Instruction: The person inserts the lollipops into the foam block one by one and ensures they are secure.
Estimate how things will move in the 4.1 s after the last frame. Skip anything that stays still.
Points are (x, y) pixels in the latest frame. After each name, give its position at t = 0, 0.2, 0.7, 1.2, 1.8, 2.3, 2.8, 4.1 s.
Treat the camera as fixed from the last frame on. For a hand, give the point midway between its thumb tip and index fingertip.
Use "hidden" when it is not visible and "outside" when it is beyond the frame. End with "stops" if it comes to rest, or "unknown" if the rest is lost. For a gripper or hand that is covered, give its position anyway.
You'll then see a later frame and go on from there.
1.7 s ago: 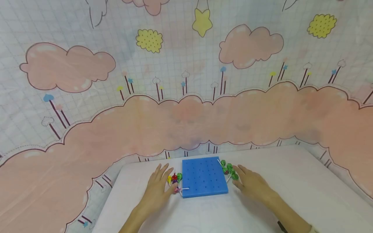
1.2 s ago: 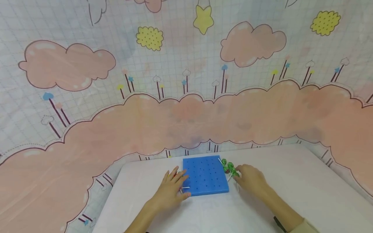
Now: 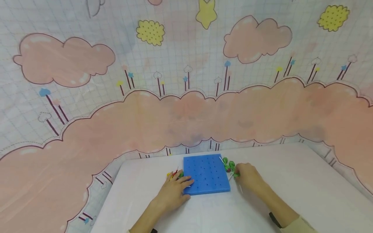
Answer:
green-wrapped lollipop: (237, 173) (237, 171) (235, 166) (231, 159) (224, 156) (219, 157) (216, 156) (216, 158)
right hand: (232, 177) (230, 172) (225, 167) (222, 160) (218, 157) (215, 157) (211, 157) (210, 159)

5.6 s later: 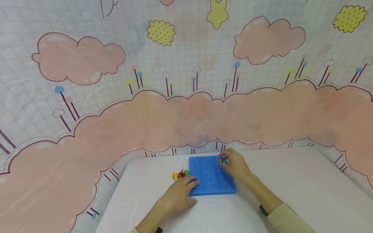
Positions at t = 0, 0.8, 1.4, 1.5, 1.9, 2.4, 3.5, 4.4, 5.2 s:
green-wrapped lollipop: hidden hidden (240, 171) (240, 171) (239, 170) (241, 171) (240, 168) (238, 166) (234, 162)
right hand: (216, 160) (226, 162) (233, 162) (234, 163) (235, 167) (236, 170) (234, 169) (233, 165) (228, 161)

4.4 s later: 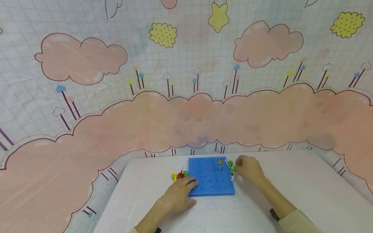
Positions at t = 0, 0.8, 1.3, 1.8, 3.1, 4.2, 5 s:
green-wrapped lollipop: (237, 168) (233, 163) (230, 162) (227, 161) (218, 159) (216, 157) (215, 158)
right hand: (232, 166) (227, 162) (224, 161) (221, 161) (213, 161) (210, 159) (209, 159)

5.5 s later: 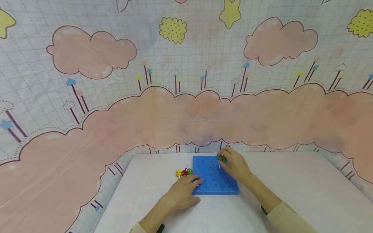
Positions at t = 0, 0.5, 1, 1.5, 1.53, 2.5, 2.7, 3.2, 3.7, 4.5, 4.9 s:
right hand: (214, 159) (214, 159) (213, 160) (213, 161) (213, 161) (214, 164) (214, 164) (215, 162) (219, 162) (232, 160) (235, 163)

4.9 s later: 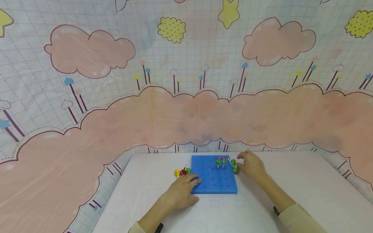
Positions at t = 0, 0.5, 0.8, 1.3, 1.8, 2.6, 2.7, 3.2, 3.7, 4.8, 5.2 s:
green-wrapped lollipop: hidden (239, 166) (239, 165) (239, 166) (240, 165) (240, 162) (240, 161) (239, 158) (238, 157) (234, 159) (231, 159)
right hand: (234, 162) (234, 164) (234, 165) (234, 165) (233, 165) (233, 163) (233, 162) (232, 158) (231, 157) (228, 159) (225, 160)

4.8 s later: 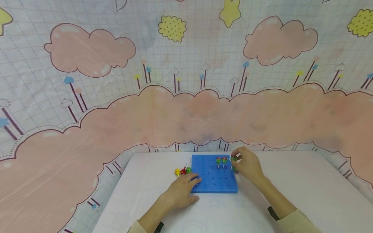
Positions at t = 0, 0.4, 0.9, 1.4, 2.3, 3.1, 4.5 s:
green-wrapped lollipop: (235, 159) (232, 159) (229, 160) (228, 160) (226, 162) (225, 164) (225, 165)
right hand: (228, 159) (226, 160) (224, 160) (223, 161) stops

